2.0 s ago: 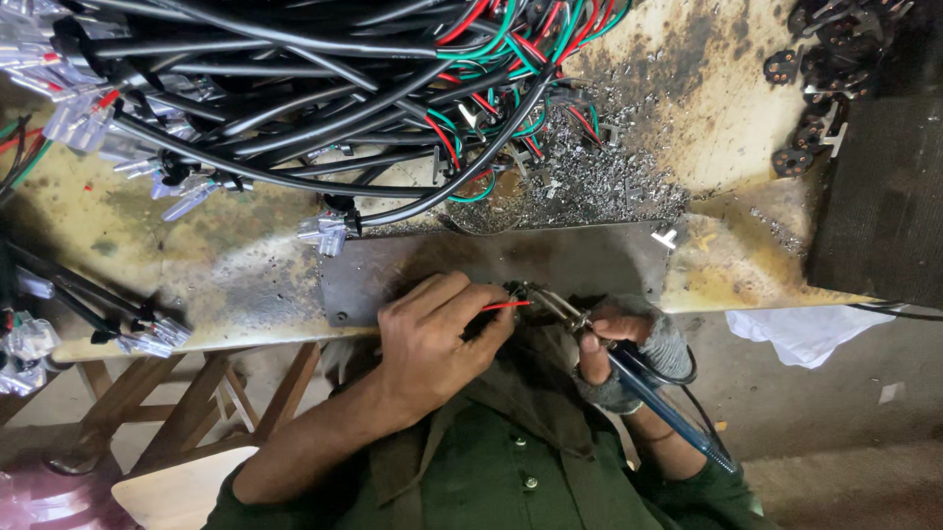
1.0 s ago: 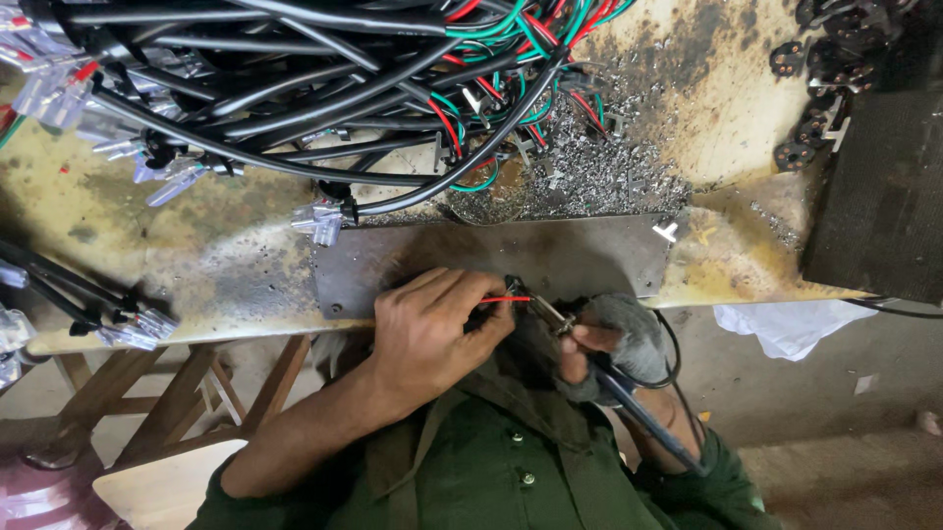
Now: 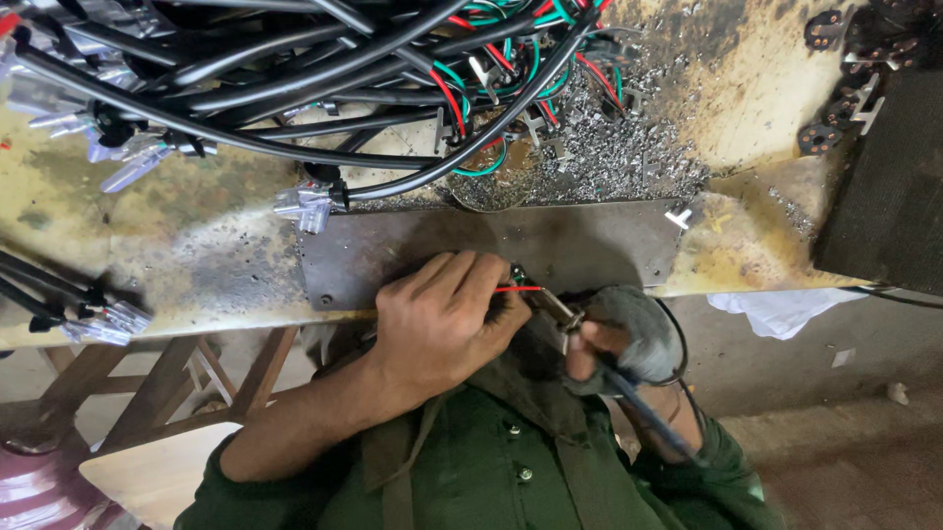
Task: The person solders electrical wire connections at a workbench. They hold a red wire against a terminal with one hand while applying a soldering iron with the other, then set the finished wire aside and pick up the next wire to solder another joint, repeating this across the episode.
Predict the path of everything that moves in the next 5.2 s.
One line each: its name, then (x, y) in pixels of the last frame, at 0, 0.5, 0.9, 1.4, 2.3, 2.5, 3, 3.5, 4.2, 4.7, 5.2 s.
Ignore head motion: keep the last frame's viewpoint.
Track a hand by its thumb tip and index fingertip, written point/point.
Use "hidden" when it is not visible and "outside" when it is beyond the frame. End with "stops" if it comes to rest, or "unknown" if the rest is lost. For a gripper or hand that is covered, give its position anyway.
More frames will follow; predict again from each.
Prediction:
blue-handled soldering iron: (613, 374) (621, 366) (598, 378) (591, 367) (612, 345) (562, 333) (600, 305) (591, 300) (600, 292) (602, 301) (572, 320)
black cable with red and green wires: (498, 290) (497, 290) (497, 287) (498, 287) (498, 285) (490, 295) (482, 285) (485, 280) (509, 270) (474, 222) (469, 285)
round black plug insert: (519, 275) (519, 275) (519, 275) (519, 275) (519, 275) hidden hidden hidden hidden (520, 220) (513, 270)
left hand: (509, 288)/(493, 283) (505, 287)/(490, 282) (508, 287)/(490, 283) (507, 285)/(489, 285) (507, 288)/(489, 280) (503, 290)/(495, 262) (501, 285)/(496, 271) (491, 275)/(481, 270) (508, 281)/(505, 266) (478, 195)/(456, 215) (484, 268)/(468, 275)
right hand: (579, 329)/(575, 337) (588, 324)/(597, 313) (557, 339)/(572, 353) (568, 320)/(573, 312) (558, 313)/(576, 300) (520, 303)/(499, 278) (516, 285)/(587, 258) (528, 277)/(584, 253) (520, 252)/(568, 242) (521, 268)/(594, 251) (498, 303)/(558, 281)

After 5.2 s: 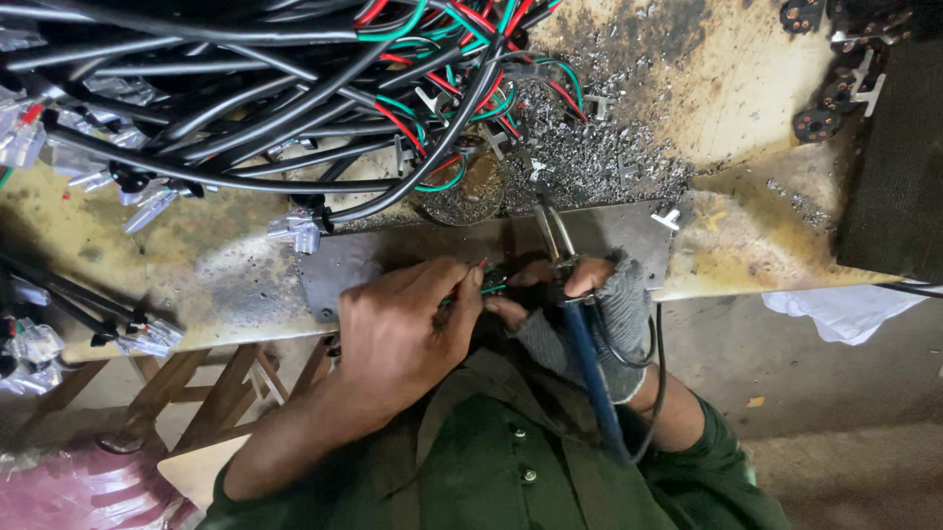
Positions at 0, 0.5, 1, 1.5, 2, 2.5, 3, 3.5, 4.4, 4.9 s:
blue-handled soldering iron: (578, 327) (559, 324) (571, 332) (600, 377) (604, 374) (601, 373) (598, 381) (611, 363) (715, 299) (705, 275)
black cable with red and green wires: (463, 296) (459, 327) (463, 296) (467, 299) (466, 297) (467, 294) (471, 293) (470, 290) stops
round black plug insert: (495, 280) (475, 275) stops
left hand: (477, 279)/(461, 287) (480, 323)/(481, 313) (478, 282)/(462, 281) (481, 283)/(465, 284) (483, 283)/(467, 283) (483, 284)/(465, 283) (483, 284)/(465, 282) (482, 284)/(464, 276) (478, 283)/(462, 281) (476, 277)/(461, 278)
right hand: (505, 313)/(559, 288) (568, 268)/(553, 284) (531, 306)/(578, 271) (560, 333)/(562, 326) (572, 333)/(579, 321) (566, 332)/(573, 329) (563, 343)/(569, 346) (569, 323)/(582, 307) (637, 256)/(659, 236) (668, 201)/(697, 176)

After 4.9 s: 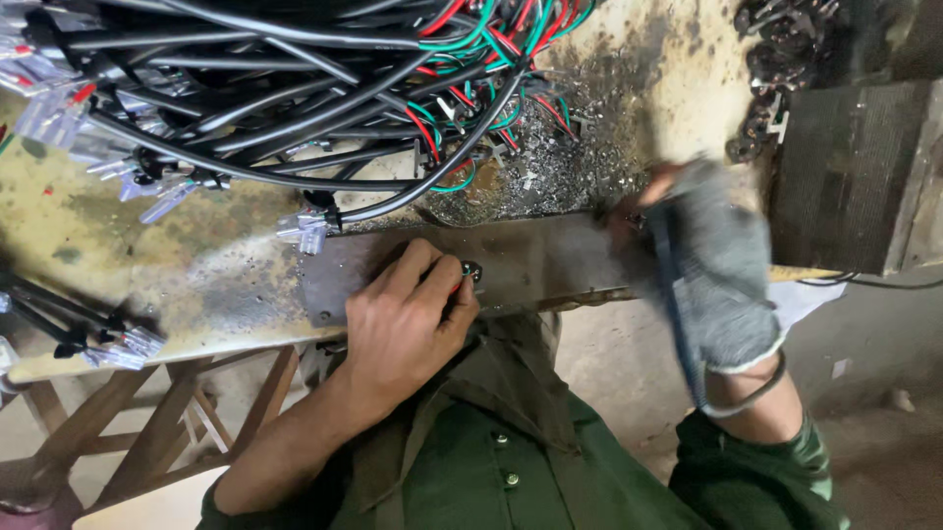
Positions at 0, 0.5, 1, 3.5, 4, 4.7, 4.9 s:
blue-handled soldering iron: (667, 272) (550, 318) (599, 307) (572, 307) (602, 308) (590, 301) (586, 308)
black cable with red and green wires: (454, 296) (478, 293) (495, 286) hidden hidden hidden hidden
black cable with red and green wires: hidden hidden hidden hidden (451, 344) (488, 304) (487, 296)
round black plug insert: (470, 272) (470, 272) (505, 270) hidden hidden hidden hidden
round black plug insert: hidden hidden (537, 267) (516, 269) stops
left hand: (466, 282)/(452, 282) (486, 281)/(473, 282) (502, 286)/(487, 284) unknown
right hand: (633, 212)/(660, 189) (565, 275)/(557, 265) (532, 283)/(591, 261) (521, 283)/(570, 269) (529, 293)/(599, 269) (517, 302)/(574, 262) (510, 295)/(565, 271)

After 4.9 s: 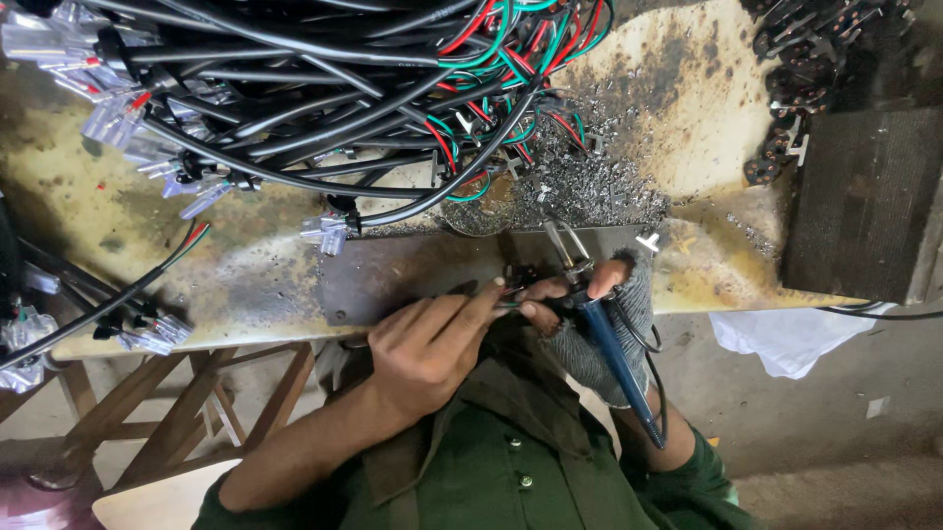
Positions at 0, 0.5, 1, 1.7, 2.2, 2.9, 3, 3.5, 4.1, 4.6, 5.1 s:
blue-handled soldering iron: (598, 324) (594, 321) (600, 318) (600, 321) (593, 320) (565, 335) (563, 335) (599, 380) (589, 397) (594, 391) (617, 391)
black cable with red and green wires: (500, 306) (495, 307) (480, 313) (490, 306) (501, 316) (472, 235) (476, 278) (486, 304) (491, 306) stops
left hand: (484, 311)/(491, 286) (496, 306)/(486, 299) (500, 313)/(489, 297) (496, 309)/(492, 289) (504, 317)/(496, 300) (476, 240)/(467, 232) (492, 274)/(481, 266) (501, 305)/(492, 290) stops
right hand: (523, 307)/(578, 285) (520, 309)/(578, 288) (521, 300)/(568, 289) (528, 305)/(562, 291) (525, 302)/(560, 292) (514, 313)/(556, 294) (520, 322)/(566, 289) (558, 339)/(572, 330) (564, 346)/(576, 347) (574, 339)/(582, 338) (576, 346)/(584, 345)

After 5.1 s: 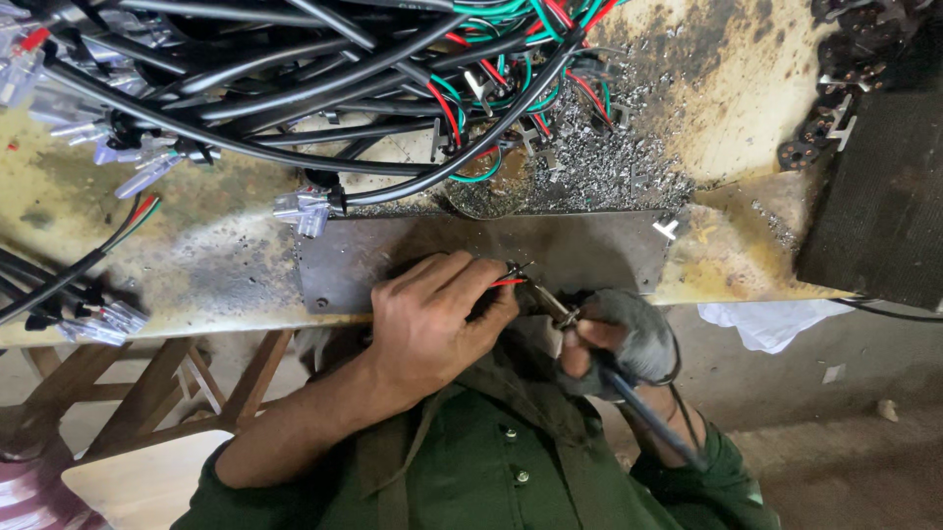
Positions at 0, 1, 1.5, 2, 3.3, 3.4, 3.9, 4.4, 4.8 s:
blue-handled soldering iron: (613, 377) (622, 357) (569, 357) (601, 353) (595, 298) (591, 298) (595, 303) (559, 328) (551, 328)
black cable with red and green wires: (492, 287) (489, 287) (487, 285) (489, 282) (507, 280) (511, 279) (456, 221) (443, 287) (473, 304)
round black plug insert: (514, 271) (514, 271) (514, 271) (514, 271) hidden hidden hidden (499, 273) (491, 269)
left hand: (507, 292)/(496, 275) (507, 288)/(495, 274) (508, 286)/(494, 276) (506, 290)/(491, 274) (502, 288)/(502, 272) (509, 287)/(503, 273) (470, 194)/(453, 209) (479, 265)/(465, 274) (493, 301)/(491, 291)
right hand: (572, 329)/(581, 328) (578, 320)/(592, 307) (533, 332)/(556, 311) (541, 307)/(558, 306) (527, 264)/(591, 248) (524, 264)/(584, 250) (524, 278)/(594, 259) (504, 317)/(544, 283) (516, 304)/(545, 286)

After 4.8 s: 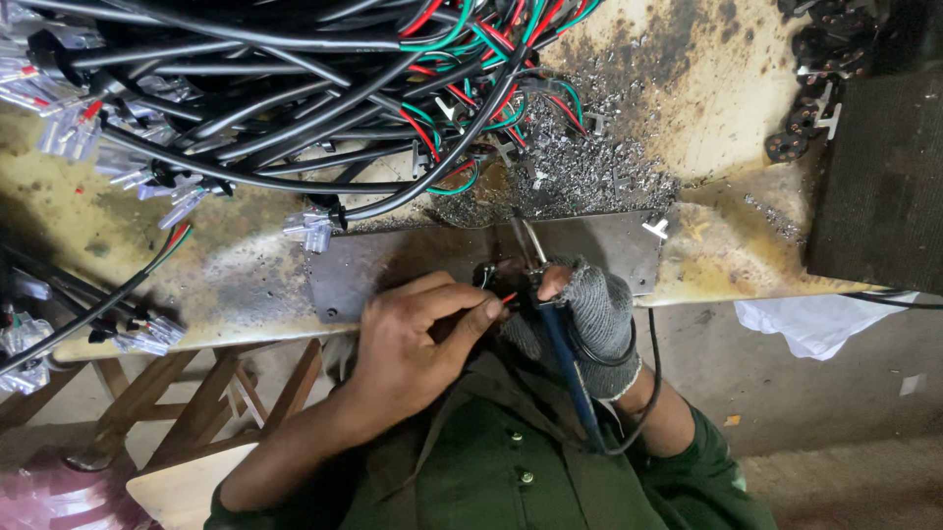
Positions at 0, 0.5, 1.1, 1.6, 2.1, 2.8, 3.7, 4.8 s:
blue-handled soldering iron: (557, 333) (579, 338) (614, 372) (619, 368) (600, 390) (620, 367) (746, 239) (670, 255)
left hand: (493, 306)/(491, 297) (486, 292)/(470, 291) (491, 293)/(475, 294) (489, 290)/(473, 296) (489, 293)/(472, 298) (488, 290)/(469, 295) stops
right hand: (522, 311)/(549, 292) (534, 323)/(565, 298) (549, 341)/(560, 333) (570, 325)/(579, 321) (571, 332)/(580, 334) (573, 329)/(584, 335) (704, 182)/(737, 160) (620, 223)/(686, 191)

